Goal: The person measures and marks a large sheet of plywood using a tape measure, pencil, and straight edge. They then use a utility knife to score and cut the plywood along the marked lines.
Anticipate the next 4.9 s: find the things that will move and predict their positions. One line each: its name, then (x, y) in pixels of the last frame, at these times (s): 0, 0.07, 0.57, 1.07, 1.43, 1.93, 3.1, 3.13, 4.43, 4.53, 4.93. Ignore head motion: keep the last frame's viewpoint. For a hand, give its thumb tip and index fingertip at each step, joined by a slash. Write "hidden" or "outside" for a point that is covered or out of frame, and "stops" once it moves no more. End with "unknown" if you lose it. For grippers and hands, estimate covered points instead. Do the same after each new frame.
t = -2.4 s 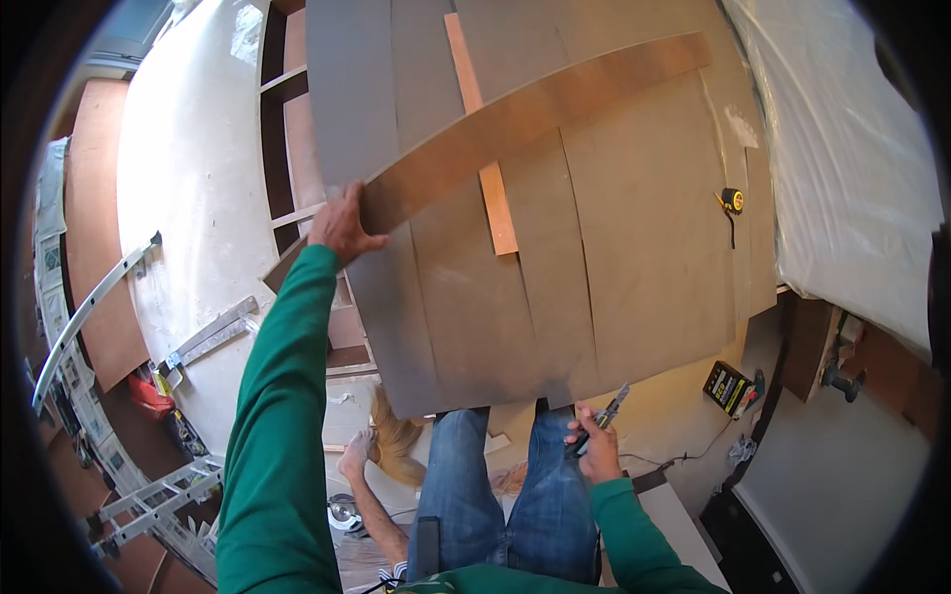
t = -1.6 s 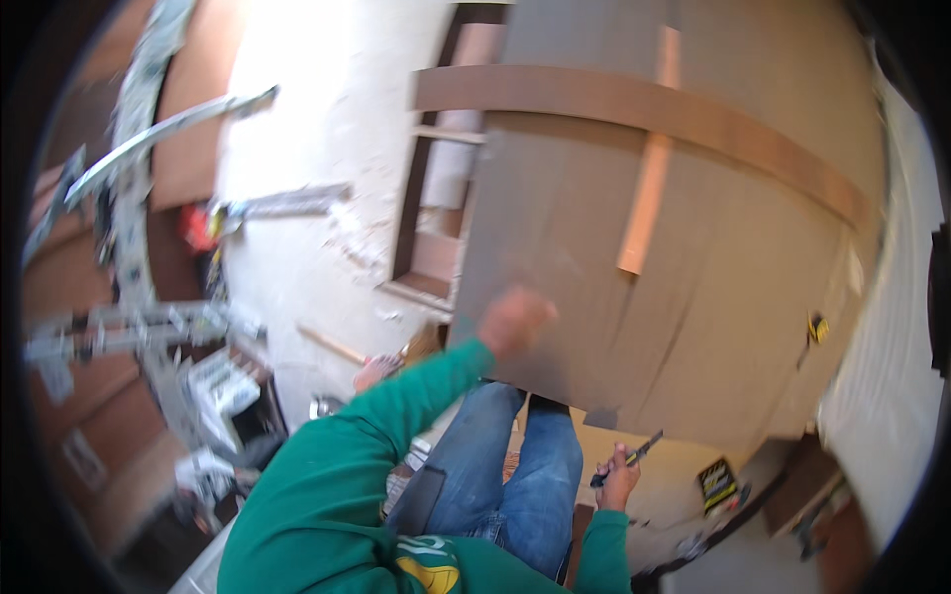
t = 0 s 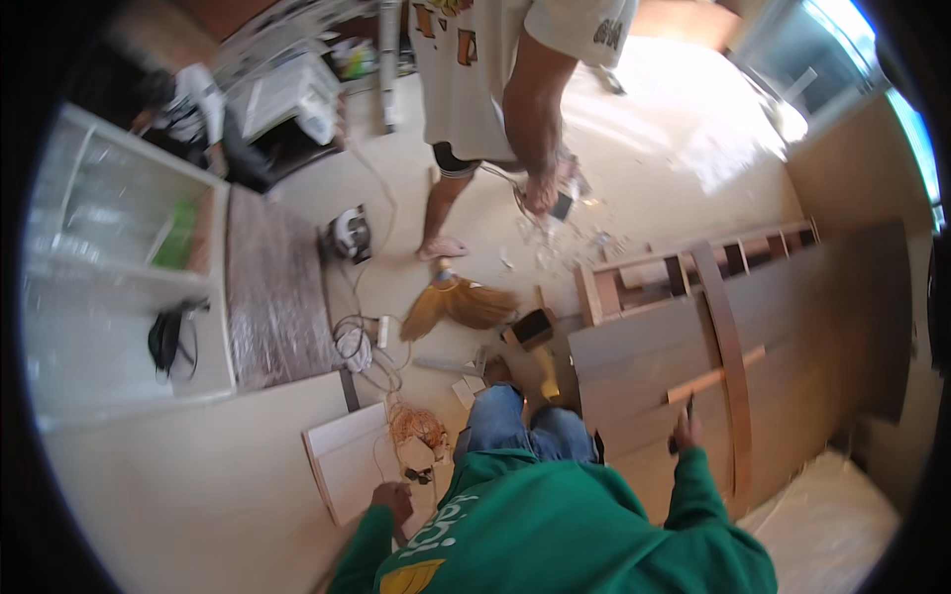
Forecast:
long brown wooden plank: (733, 361) (733, 361) (733, 361) (733, 361) (733, 361) (733, 361) (733, 361) (733, 361) (737, 380) (739, 382) (731, 388)
utility knife: (685, 419) (686, 412) (663, 421) (670, 339) (681, 303) (544, 297) (623, 157) (624, 155) (678, 261) (686, 261) (694, 265)
left hand: (411, 487)/(407, 494) (393, 491)/(393, 494) (332, 412)/(335, 407) (415, 205)/(414, 210) (397, 187)/(395, 188) (563, 48)/(562, 46) (751, 157)/(749, 157) (750, 160)/(749, 160) (713, 367)/(743, 376) stops
right hand: (686, 411)/(681, 424) (683, 405)/(679, 418) (659, 411)/(657, 425) (667, 332)/(664, 348) (677, 298)/(663, 313) (539, 290)/(519, 294) (633, 151)/(627, 151) (633, 148)/(626, 149) (687, 267)/(678, 266) (692, 267)/(683, 268) (701, 269)/(692, 270)

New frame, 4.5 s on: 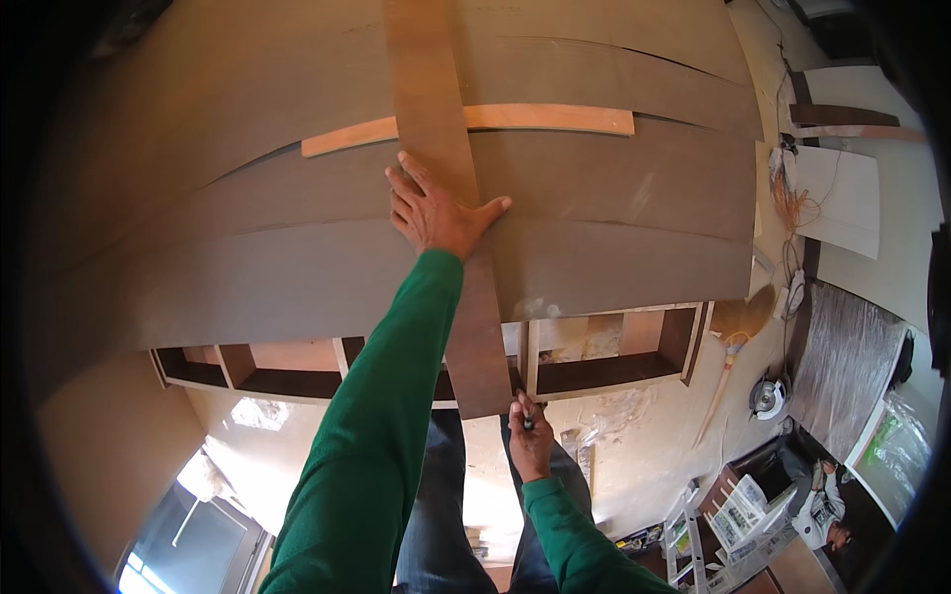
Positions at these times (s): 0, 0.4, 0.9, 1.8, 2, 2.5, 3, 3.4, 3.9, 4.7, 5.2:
long brown wooden plank: (437, 151) (440, 138) (435, 128) (289, 216) (286, 220) (288, 216) (278, 203) (280, 213) (391, 155) (439, 133) (438, 142)
utility knife: (525, 413) (507, 406) (507, 405) (484, 430) (480, 433) (474, 437) (475, 427) (462, 441) (482, 424) (480, 404) (481, 406)
left hand: (498, 200)/(401, 155) (480, 204)/(409, 156) (474, 208)/(404, 159) (367, 285)/(292, 268) (366, 292)/(293, 275) (365, 293)/(296, 274) (363, 297)/(302, 278) (356, 297)/(295, 278) (440, 224)/(381, 179) (453, 164)/(402, 117) (464, 86)/(412, 42)
right hand: (517, 405)/(520, 395) (492, 400)/(504, 394) (489, 401)/(501, 396) (467, 431)/(479, 423) (464, 436)/(477, 427) (458, 440)/(472, 430) (465, 432)/(473, 422) (452, 447)/(462, 435) (474, 421)/(481, 408) (468, 403)/(475, 387) (465, 402)/(473, 387)

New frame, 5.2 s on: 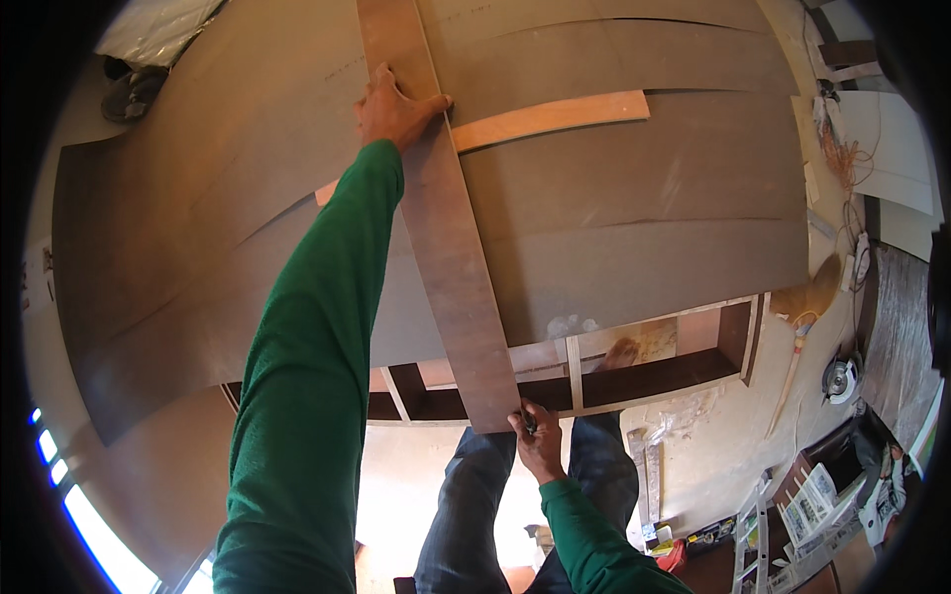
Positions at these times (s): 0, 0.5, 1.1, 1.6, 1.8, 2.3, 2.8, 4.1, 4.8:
long brown wooden plank: (431, 171) (426, 168) (440, 160) (440, 156) (431, 157) (416, 169) (415, 159) (407, 168) (418, 169)
utility knife: (528, 420) (530, 420) (533, 420) (537, 423) (538, 423) (551, 423) (549, 423) (543, 427) (552, 424)
left hand: (448, 102)/(384, 71) (451, 104)/(393, 71) (452, 99)/(386, 81) (446, 103)/(375, 78) (420, 111)/(373, 79) (413, 114)/(381, 75) stops

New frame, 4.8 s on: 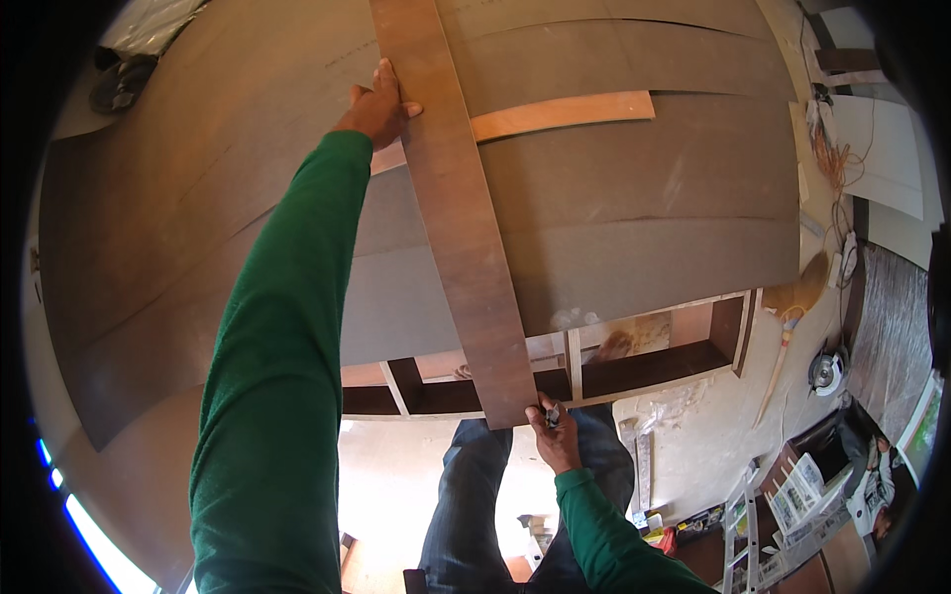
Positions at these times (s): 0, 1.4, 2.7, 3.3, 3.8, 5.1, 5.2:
utility knife: (551, 416) (577, 403) (466, 75) (456, 74) (479, 142) (457, 74) (459, 74)
left hand: (413, 105)/(383, 64) (445, 150)/(411, 59) (451, 163)/(413, 67) (453, 161)/(415, 68) (454, 163)/(412, 69) (446, 170)/(421, 75) (444, 169)/(417, 75)
right hand: (529, 410)/(535, 399) (553, 402)/(564, 395) (458, 86)/(473, 101) (449, 97)/(460, 106) (469, 163)/(487, 166) (449, 103)/(460, 109) (448, 106)/(458, 113)

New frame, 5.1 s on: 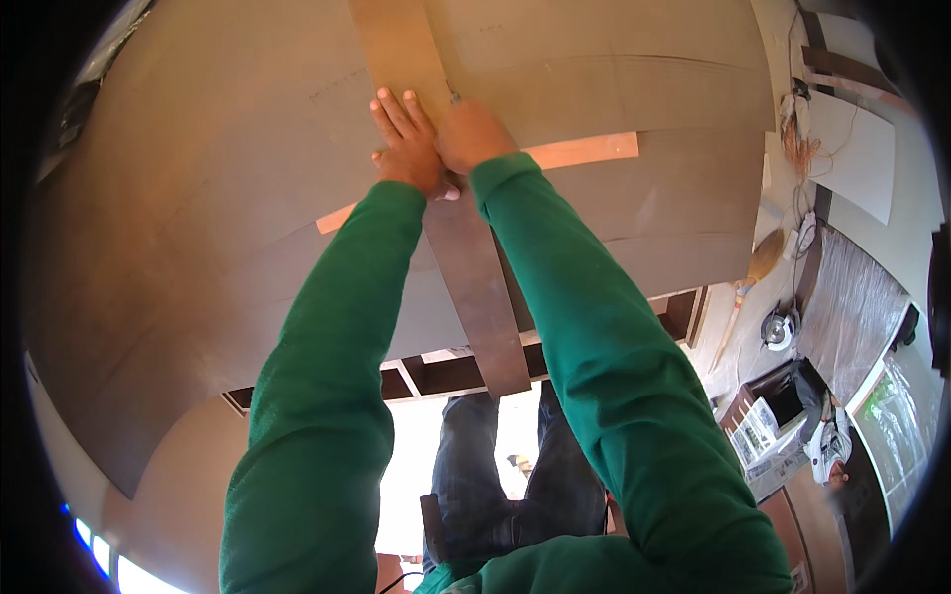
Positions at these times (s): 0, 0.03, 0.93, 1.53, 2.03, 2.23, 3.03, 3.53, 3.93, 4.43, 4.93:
long brown wooden plank: (444, 200) (444, 200) (444, 200) (444, 200) (444, 200) (444, 200) (444, 200) (452, 187) (437, 209) (381, 331) (373, 479)
utility knife: (456, 99) (458, 99) (466, 103) (456, 96) (489, 178) (580, 199) (705, 257) (649, 398) (651, 409) (655, 407) (661, 386)
rectangular gray-brown sheet offcut: hidden hidden hidden hidden (651, 105) (651, 105) (731, 196) stops
left hand: (447, 195)/(417, 97) (445, 194)/(414, 96) (451, 183)/(425, 94) (445, 194)/(416, 97) (439, 190)/(432, 94) (443, 201)/(404, 98) (439, 191)/(417, 93) (511, 230)/(423, 219) (483, 253)/(395, 236) (461, 387)/(394, 353) (412, 439)/(360, 433)
right hand: (450, 133)/(459, 136) (449, 135)/(457, 139) (456, 120)/(475, 124) (449, 135)/(457, 138) (474, 201)/(483, 206) (569, 188)/(580, 192) (720, 222)/(723, 230) (642, 394)/(644, 396) (639, 409)/(639, 411) (646, 406)/(647, 411) (651, 392)/(652, 390)

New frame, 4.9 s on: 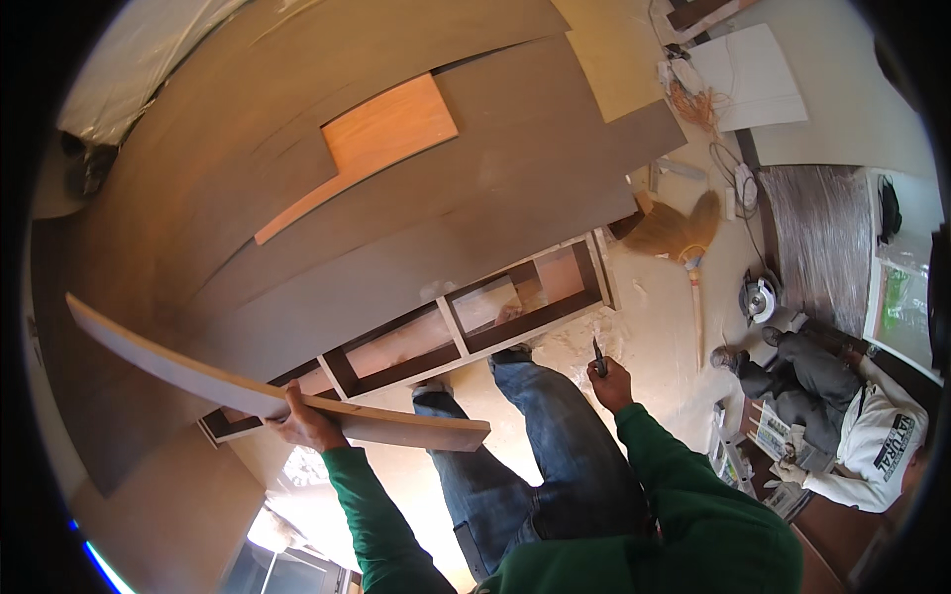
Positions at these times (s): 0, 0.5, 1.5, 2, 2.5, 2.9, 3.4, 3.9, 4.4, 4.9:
long brown wooden plank: (245, 395) (347, 405) (376, 382) (396, 371) stops
utility knife: (600, 361) (628, 375) (687, 429) (730, 397) (768, 363) (795, 335) (808, 268) (816, 168) (805, 86) hidden
left hand: (293, 383)/(266, 395) (361, 377)/(363, 385) (403, 343)/(387, 397) (573, 401)/(534, 401) (692, 367)/(655, 356) (658, 374)/(620, 377) (649, 333)/(648, 342) (675, 309)/(664, 306) unknown
right hand: (590, 369)/(593, 368) (618, 383)/(620, 385) (674, 437)/(677, 437) (703, 402)/(703, 406) (745, 396)/(744, 389) (785, 340)/(785, 349) (805, 277)/(805, 284) (782, 233)/(783, 232) (796, 82)/(798, 87) (785, 69)/(787, 70)

